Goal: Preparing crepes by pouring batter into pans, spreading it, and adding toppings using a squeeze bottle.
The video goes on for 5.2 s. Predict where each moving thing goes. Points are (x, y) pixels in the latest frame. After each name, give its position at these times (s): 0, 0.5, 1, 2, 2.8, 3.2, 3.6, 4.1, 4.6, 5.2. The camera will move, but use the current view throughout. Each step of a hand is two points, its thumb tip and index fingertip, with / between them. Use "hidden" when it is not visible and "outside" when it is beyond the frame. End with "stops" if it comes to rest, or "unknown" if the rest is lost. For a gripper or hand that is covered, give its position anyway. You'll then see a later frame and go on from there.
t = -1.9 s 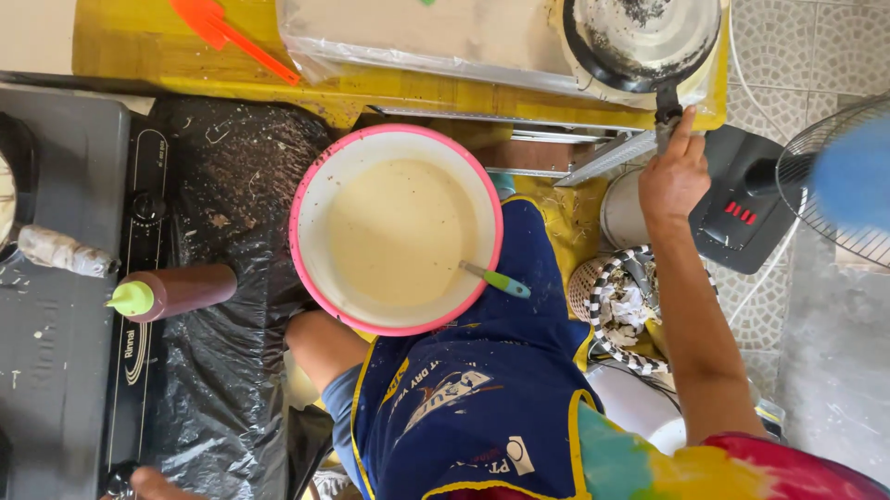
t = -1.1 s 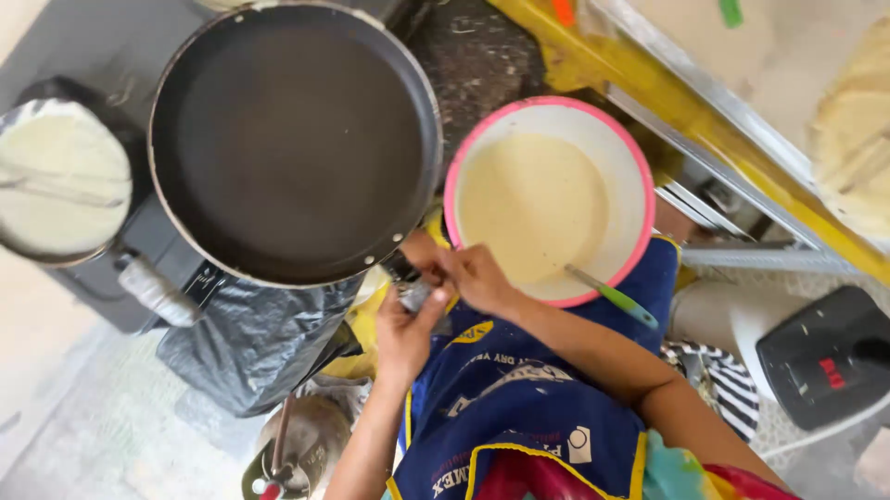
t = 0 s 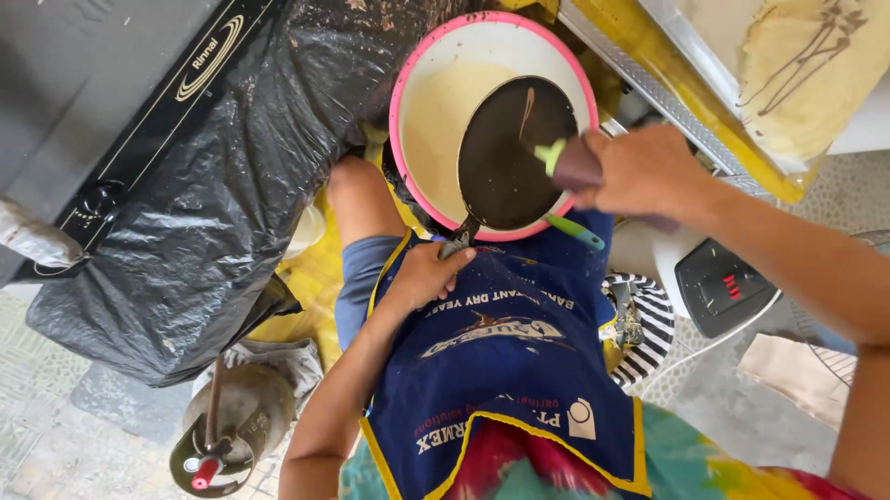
black crepe pan with wrapped handle: (517, 153) (440, 98) (160, 113) (509, 100) (479, 72) (523, 47) (565, 119) (587, 115) (557, 113) (504, 121)
chocolate squeeze bottle with green cap: (601, 175) (574, 154) (273, 65) (279, 59) stops
ladle with green handle: (559, 224) (559, 224) (559, 224) (606, 163) (577, 67) (562, 122) (584, 121) (616, 111) (563, 187) (549, 217)
left hand: (472, 252)/(454, 275) (400, 248)/(401, 264) (299, 303)/(298, 279) (426, 178)/(392, 184) (436, 183)/(452, 208) (476, 156)/(480, 186) (488, 193)/(469, 215) (489, 210)/(479, 232) (429, 194)/(410, 194) (441, 200)/(427, 203)
right hand: (572, 208)/(588, 152) (527, 164)/(561, 105) (283, 126)/(296, 23) (671, 204)/(665, 180) (649, 147)/(648, 109) (638, 190)/(633, 156) (628, 190)/(637, 158) (656, 197)/(670, 161) (605, 220)/(596, 201) (565, 232)/(573, 207)

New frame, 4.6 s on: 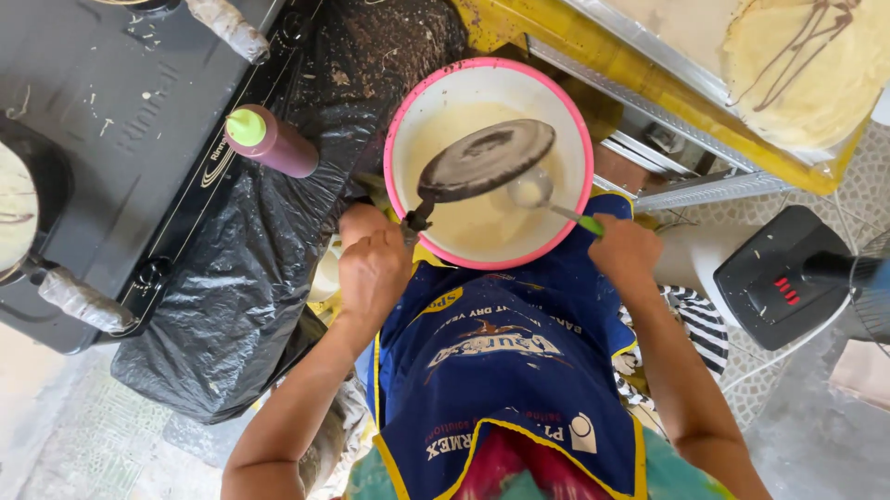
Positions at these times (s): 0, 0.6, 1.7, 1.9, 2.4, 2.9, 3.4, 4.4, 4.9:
black crepe pan with wrapped handle: (487, 160) (464, 166) outside outside outside stops
black crepe pan with wrapped handle: hidden hidden outside outside outside outside (278, 13) (469, 196) (493, 187)
chocolate squeeze bottle with green cap: (273, 142) (273, 142) (273, 142) (273, 142) (273, 142) (273, 142) (362, 167) (560, 225) (618, 248)
ladle with green handle: (559, 210) (547, 241) (557, 241) stops
left hand: (407, 239)/(392, 240) (432, 239)/(420, 244) outside/(273, 8) outside (348, 110)/(407, 127) (455, 192)/(468, 209) (468, 203)/(446, 175) (444, 296)/(441, 309) (465, 283)/(456, 303)
right hand: (602, 238)/(594, 220) (562, 255)/(570, 229) outside (680, 45)/(632, 44) (875, 12)/outside outside (464, 165)/(449, 196) (513, 246)/(532, 190) (565, 259)/(598, 213)

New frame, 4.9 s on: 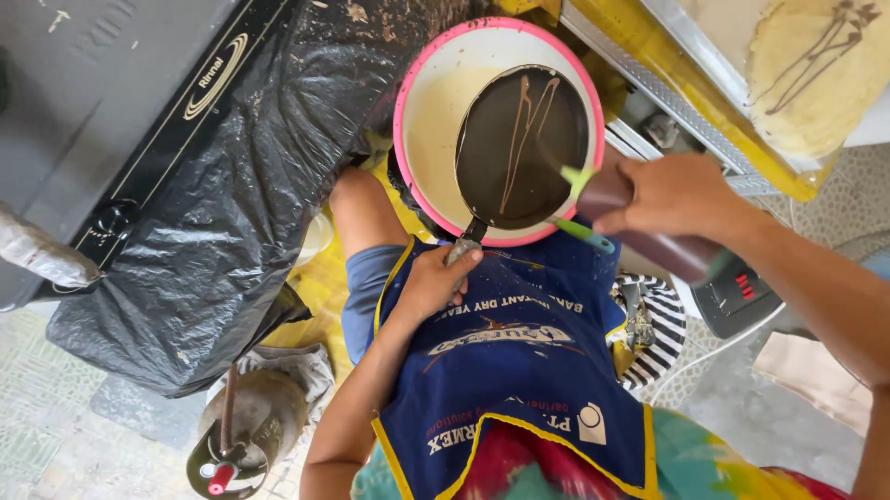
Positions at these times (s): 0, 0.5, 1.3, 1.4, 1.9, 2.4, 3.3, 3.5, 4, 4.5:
black crepe pan with wrapped handle: (521, 147) (32, 222) (449, 122) (450, 123) (452, 101) (420, 72) (508, 146) (523, 145) (536, 139) (542, 140)
chocolate squeeze bottle with green cap: (642, 222) (301, 72) (253, 83) stops
ladle with green handle: (567, 228) (563, 214) (557, 192) (576, 182) (580, 160) (576, 79) (576, 137) (593, 133) (617, 121) (600, 124)
left hand: (479, 249)/(466, 270) (233, 331)/(255, 322) (437, 236)/(424, 262) (438, 227)/(422, 252) (437, 196)/(414, 210) (409, 173)/(424, 201) (489, 207)/(479, 231) (496, 227)/(482, 242) (500, 239)/(490, 253) (499, 242)/(491, 258)
right hand: (592, 229)/(624, 185) (297, 124)/(313, 29) (588, 204)/(586, 207) (608, 193)/(606, 196) (654, 202)/(650, 177) (653, 145)/(644, 112) (636, 202)/(639, 168) (642, 200)/(649, 169) (666, 204)/(680, 171) (656, 200)/(671, 168)

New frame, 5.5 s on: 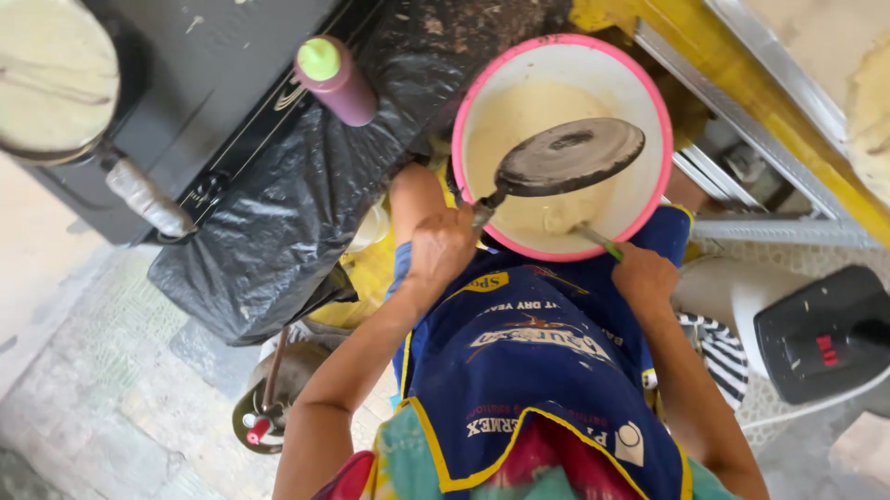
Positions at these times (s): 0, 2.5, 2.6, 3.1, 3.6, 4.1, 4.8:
black crepe pan with wrapped handle: hidden hidden hidden outside (195, 215) (521, 172) (516, 133)
black crepe pan with wrapped handle: (570, 157) outside stops
chocolate squeeze bottle with green cap: (337, 82) (337, 82) (337, 82) (337, 82) (349, 85) (607, 197) (664, 175)
right hand: (622, 261)/(615, 249) outside outside (690, 92)/(612, 135) (317, 112)/(341, 35) (546, 223)/(578, 149) (614, 164)/(661, 128)

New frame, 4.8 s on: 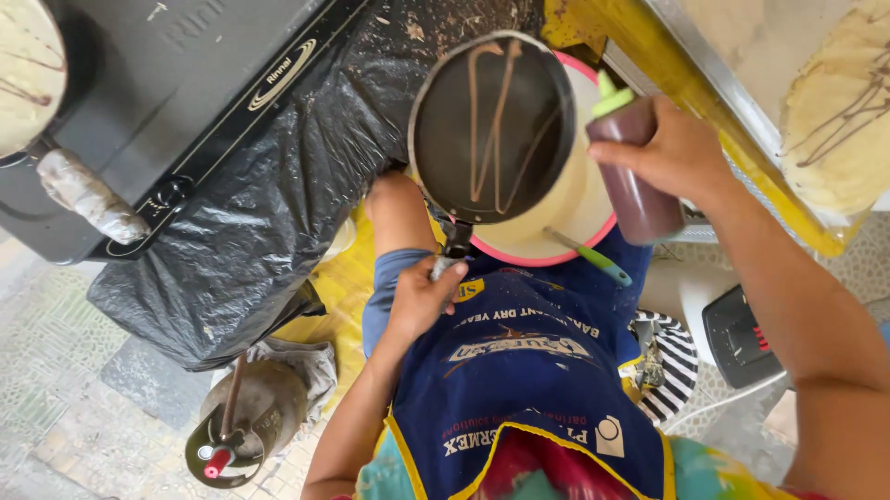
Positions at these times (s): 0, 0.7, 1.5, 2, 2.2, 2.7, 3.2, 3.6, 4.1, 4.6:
black crepe pan with wrapped handle: (491, 128) (305, 92) (498, 137) (510, 119) (483, 95) (504, 73) (553, 153) (563, 147) (523, 130) (528, 142)
chocolate squeeze bottle with green cap: (633, 167) (489, 119) (330, 65) stops
ladle with green handle: (570, 246) (601, 233) (650, 212) (605, 166) (614, 135) (614, 143) (612, 157) (664, 162) (660, 170) (581, 221)
left hand: (462, 266)/(453, 282) (369, 267)/(347, 277) (444, 216)/(419, 211) (467, 186)/(460, 211) (455, 176)/(450, 203) (497, 202)/(501, 218) (519, 210)/(502, 232) (510, 236)/(497, 251) (489, 222)/(471, 234) (470, 216)/(443, 197)
right hand: (591, 154)/(630, 122) (414, 160)/(423, 103) (707, 242)/(701, 234) (670, 228)/(663, 194) (673, 207)/(675, 172) (678, 222)/(675, 184) (653, 231)/(663, 198) (696, 247)/(713, 214) (688, 244)/(706, 219) (608, 259)/(601, 240)

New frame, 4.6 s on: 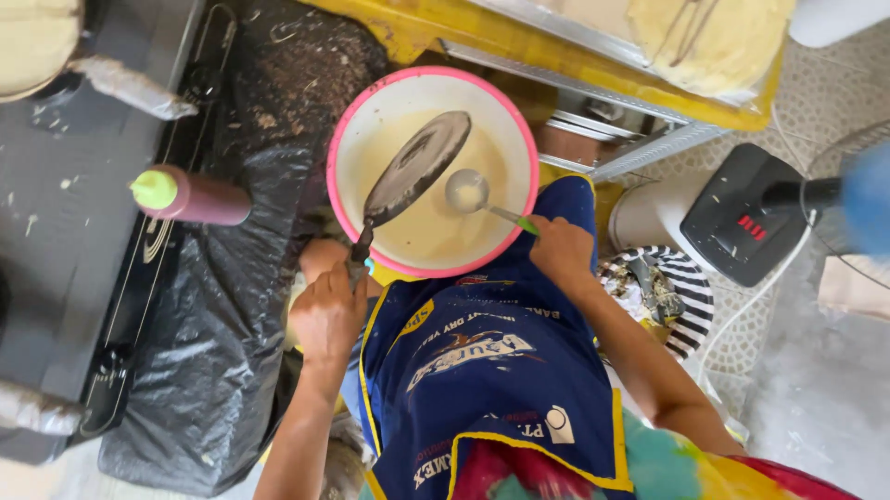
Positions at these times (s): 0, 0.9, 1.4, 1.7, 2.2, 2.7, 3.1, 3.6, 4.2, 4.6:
black crepe pan with wrapped handle: (417, 167) (441, 160) (405, 174) (153, 11) (15, 18) (35, 47) (35, 47) (35, 47) hidden hidden
black crepe pan with wrapped handle: (31, 42) outside outside outside outside outside outside outside (44, 396) (363, 222)
chocolate squeeze bottle with green cap: (195, 197) (195, 197) (195, 197) (195, 197) (195, 197) (195, 197) (195, 197) (195, 197) (204, 187) (475, 203)
ladle with green handle: (501, 212) (506, 231) (508, 240) stops
left hand: (368, 271)/(338, 265) (386, 256)/(374, 247) (394, 248)/(384, 259) (204, 107)/(230, 124) (95, 61)/(138, 67) (324, 205)/(380, 204) (363, 220)/(399, 218) (465, 200)/(418, 159) (252, 430)/(267, 429) (396, 321)/(397, 347)
right hand: (541, 237)/(530, 221) (413, 223)/(407, 203) (42, 60)/(70, 86) outside (682, 11)/(635, 13) outside outside (458, 199)/(410, 152) (193, 217)/(200, 148) (442, 244)/(456, 175)

